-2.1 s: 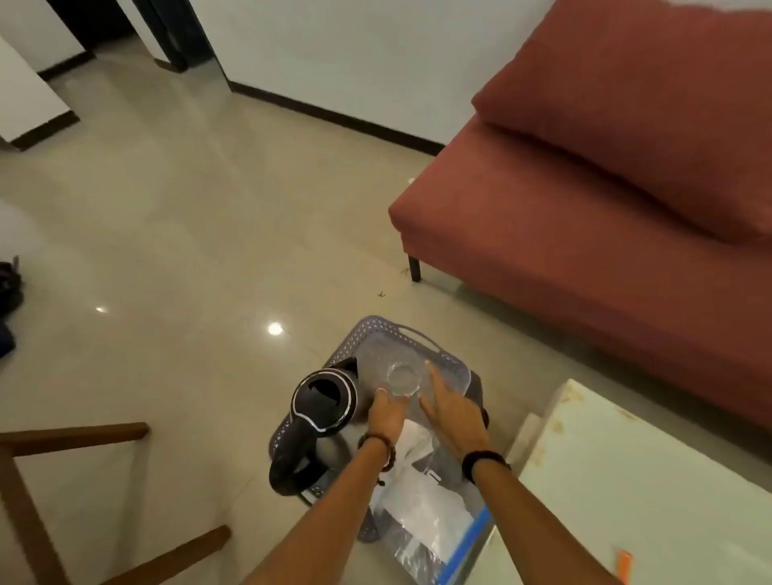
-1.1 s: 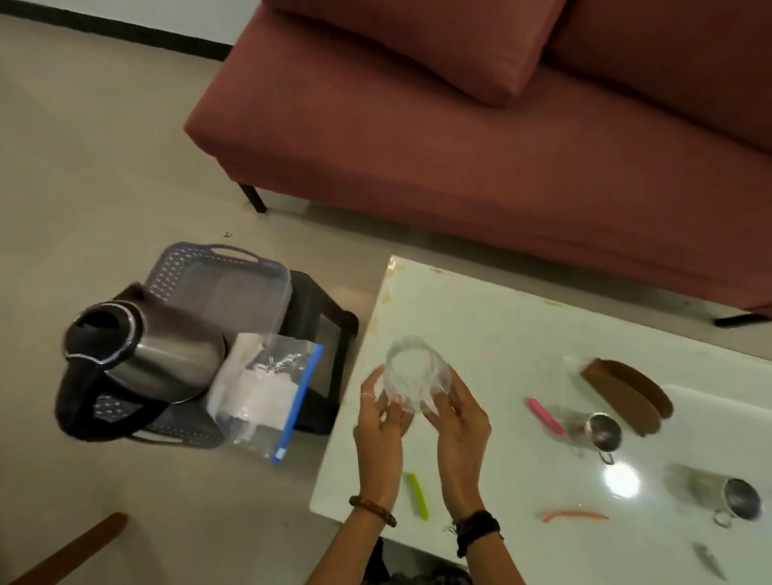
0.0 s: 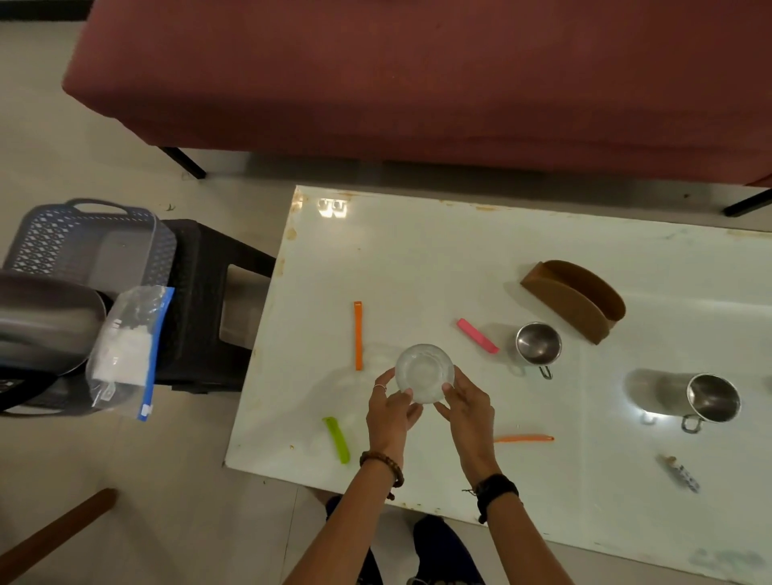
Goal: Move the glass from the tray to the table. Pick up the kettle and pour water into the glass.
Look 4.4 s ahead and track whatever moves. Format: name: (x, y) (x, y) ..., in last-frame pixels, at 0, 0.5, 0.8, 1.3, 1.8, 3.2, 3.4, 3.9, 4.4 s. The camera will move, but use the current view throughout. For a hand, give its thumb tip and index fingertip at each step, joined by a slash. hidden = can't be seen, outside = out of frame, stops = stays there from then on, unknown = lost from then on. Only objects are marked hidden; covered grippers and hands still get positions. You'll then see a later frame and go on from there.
clear drinking glass: (425, 373) (475, 365) (475, 365) (475, 365) (475, 365) (427, 346) stops
steel kettle with black handle: (46, 332) (46, 332) (46, 332) (60, 313) outside (508, 463) (507, 457) (526, 470) (526, 464)
left hand: (409, 392)/(400, 370) (277, 407)/(286, 398) (20, 474)/(26, 464) outside outside (418, 396)/(401, 341) (413, 400)/(400, 345) stops
right hand: (447, 387)/(447, 364) (379, 381)/(364, 366) (41, 402)/(11, 403) outside outside (484, 475)/(520, 532) (474, 468)/(504, 505) (488, 473)/(513, 499) (490, 466)/(518, 496)

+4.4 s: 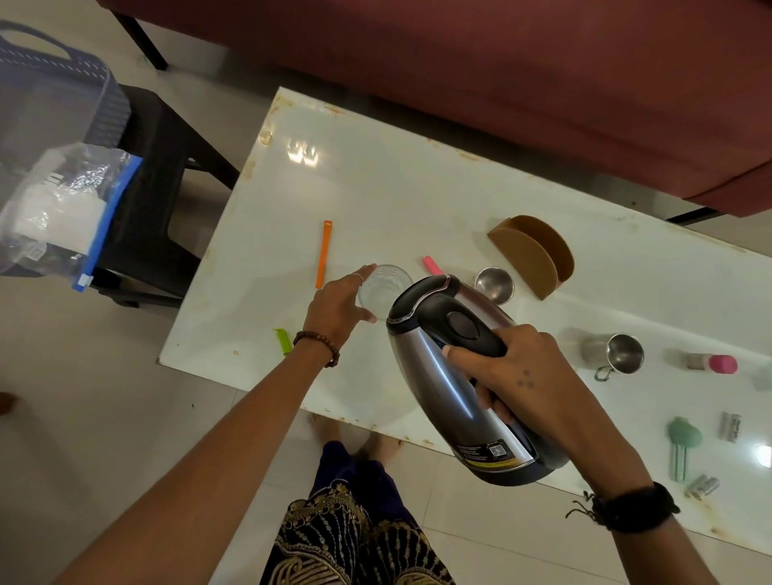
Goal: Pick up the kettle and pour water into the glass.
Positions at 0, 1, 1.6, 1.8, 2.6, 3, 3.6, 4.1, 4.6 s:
steel kettle with black handle: (470, 379) (470, 380) (469, 379) (469, 381) (468, 377) (470, 376) (470, 376) (464, 371) (448, 362)
right hand: (450, 351)/(472, 373) (444, 352)/(468, 376) (441, 346)/(464, 371) (444, 347)/(465, 370) (438, 339)/(463, 372) (437, 336)/(460, 368) (435, 337)/(460, 369) (430, 335)/(448, 357) (442, 340)/(468, 378)

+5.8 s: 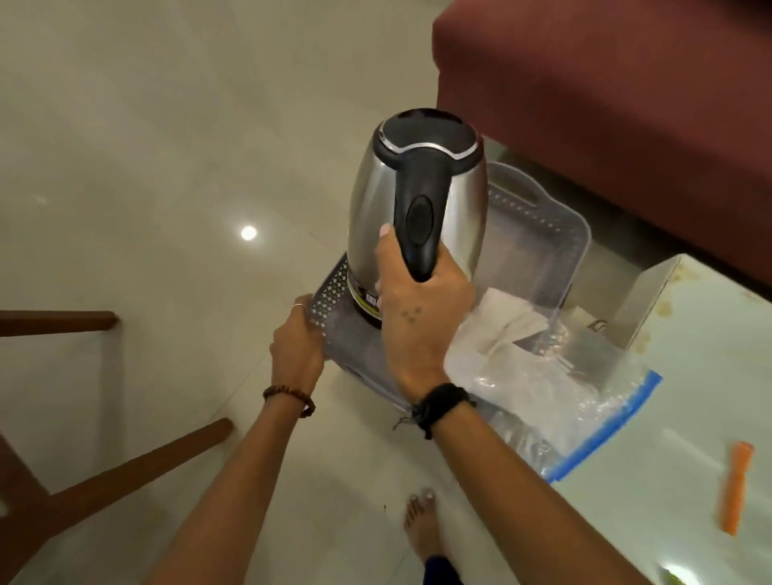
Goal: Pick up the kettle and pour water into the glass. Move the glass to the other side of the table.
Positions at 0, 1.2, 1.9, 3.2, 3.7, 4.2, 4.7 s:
steel kettle with black handle: (416, 217) (375, 265) stops
left hand: (311, 318)/(319, 294) outside outside outside outside outside outside
right hand: (383, 227)/(387, 254) outside outside outside outside outside outside

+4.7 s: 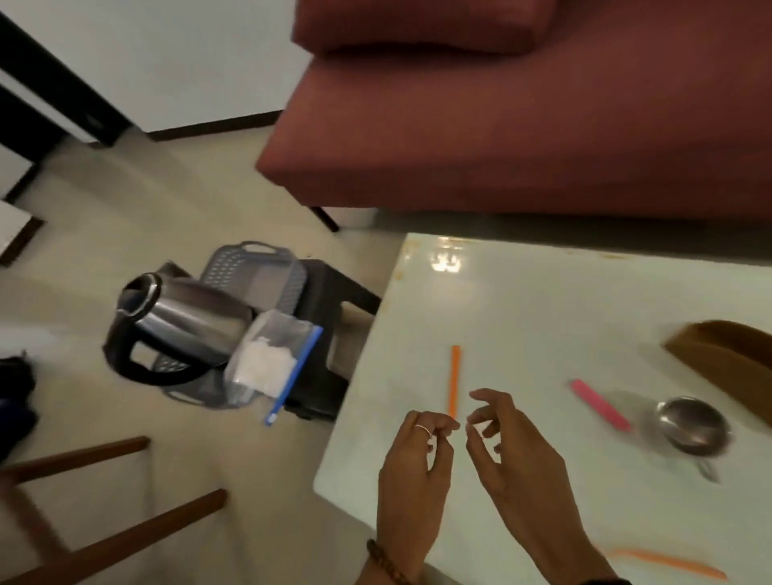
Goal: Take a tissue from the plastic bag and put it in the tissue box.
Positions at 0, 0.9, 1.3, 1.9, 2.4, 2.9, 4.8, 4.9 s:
clear plastic bag with blue zip: (273, 362) (249, 358) (368, 379) (479, 373) (480, 403) (502, 397) (412, 426) (412, 426)
left hand: (443, 432)/(466, 430) (213, 352)/(226, 341) (291, 322)/(293, 314) (408, 352)/(420, 347) (458, 376)/(474, 390) (459, 401)/(470, 413) unknown
right hand: (462, 430)/(461, 394) (222, 349)/(245, 356) (278, 328)/(278, 318) (537, 346)/(558, 350) (470, 394)/(461, 399) (542, 405)/(514, 390) (451, 416)/(452, 374) (441, 399)/(442, 376)

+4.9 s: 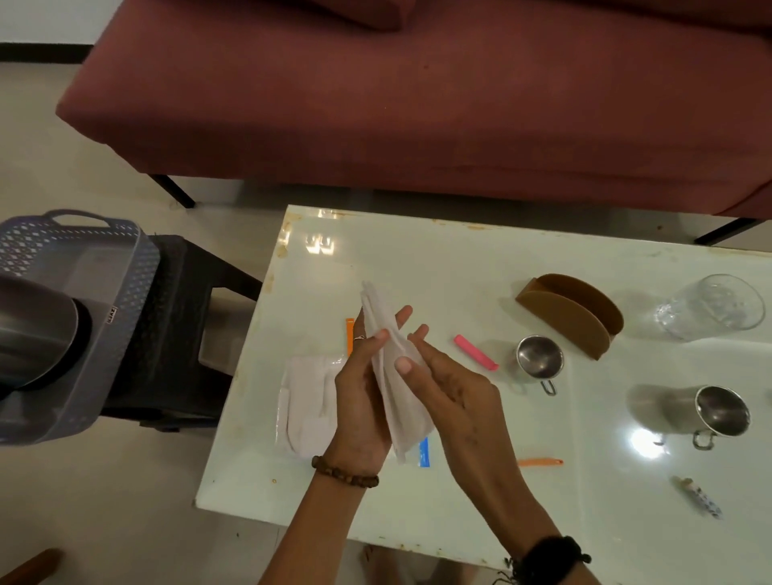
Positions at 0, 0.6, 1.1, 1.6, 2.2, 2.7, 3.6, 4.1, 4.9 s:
white tissue: (396, 374) (422, 380) (440, 393) (491, 380) (594, 291) (577, 295) (598, 314) stops
left hand: (380, 342)/(414, 321) (359, 355)/(382, 357) (383, 357)/(461, 358) (454, 331)/(526, 357) (580, 288)/(579, 271) (548, 296)/(523, 275) (593, 310)/(579, 288) (594, 310)/(576, 288) (545, 382)/(529, 384)
right hand: (390, 359)/(388, 337) (496, 351)/(481, 318) (480, 397)/(452, 361) (490, 427)/(479, 368) (642, 302)/(627, 290) (624, 315)/(612, 299) (634, 326)/(610, 313) (631, 331)/(607, 320) (641, 413)/(625, 405)

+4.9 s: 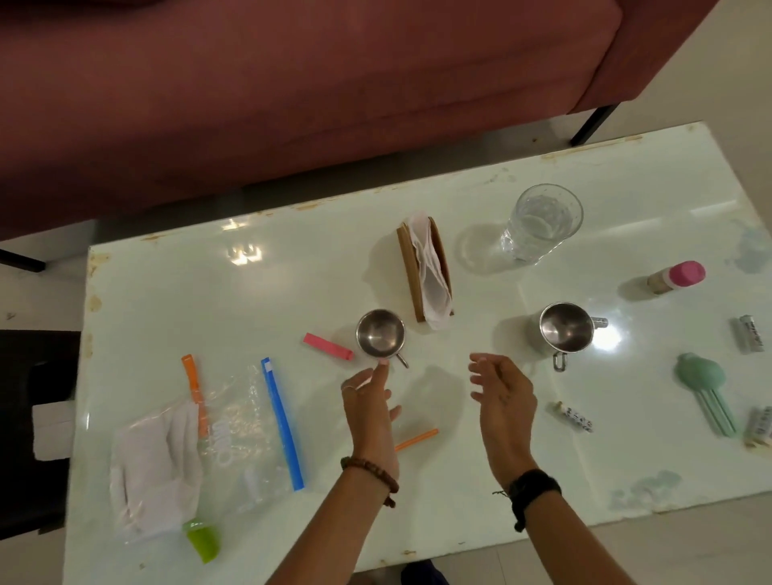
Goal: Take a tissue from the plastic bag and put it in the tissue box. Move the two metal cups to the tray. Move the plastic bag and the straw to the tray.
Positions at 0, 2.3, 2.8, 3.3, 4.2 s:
small steel cup: (380, 334) hidden outside stops
larger steel cup: (564, 328) outside outside stops
right hand: (485, 362)/(469, 359) outside outside (59, 409)/(55, 416) (305, 425)/(300, 425)

